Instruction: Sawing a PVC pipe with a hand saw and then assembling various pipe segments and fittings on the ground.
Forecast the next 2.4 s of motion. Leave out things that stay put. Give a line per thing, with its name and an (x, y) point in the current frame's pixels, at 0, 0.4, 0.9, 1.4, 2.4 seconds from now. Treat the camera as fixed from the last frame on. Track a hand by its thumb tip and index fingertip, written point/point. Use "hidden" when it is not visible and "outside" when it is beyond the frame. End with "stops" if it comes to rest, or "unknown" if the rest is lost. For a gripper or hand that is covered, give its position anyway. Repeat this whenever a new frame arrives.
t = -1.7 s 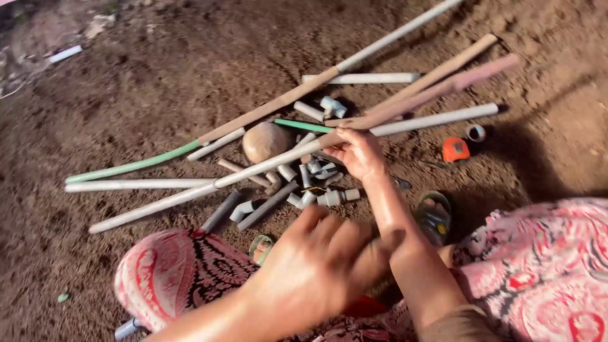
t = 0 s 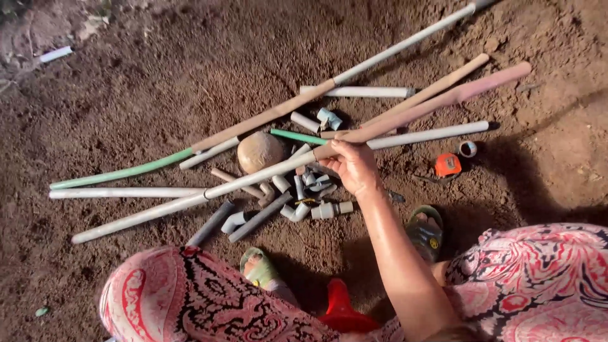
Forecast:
long gray pipe joined to pinkish-brown hose: (309, 157) (298, 156) (293, 159) stops
left hand: outside/(490, 309) (300, 170)/(292, 148) (298, 159)/(297, 150) (300, 160)/(296, 152) (297, 161)/(291, 161)
right hand: (331, 143)/(335, 137) (326, 143)/(330, 137) (329, 145)/(332, 137) (321, 146)/(324, 137) (313, 146)/(311, 144)

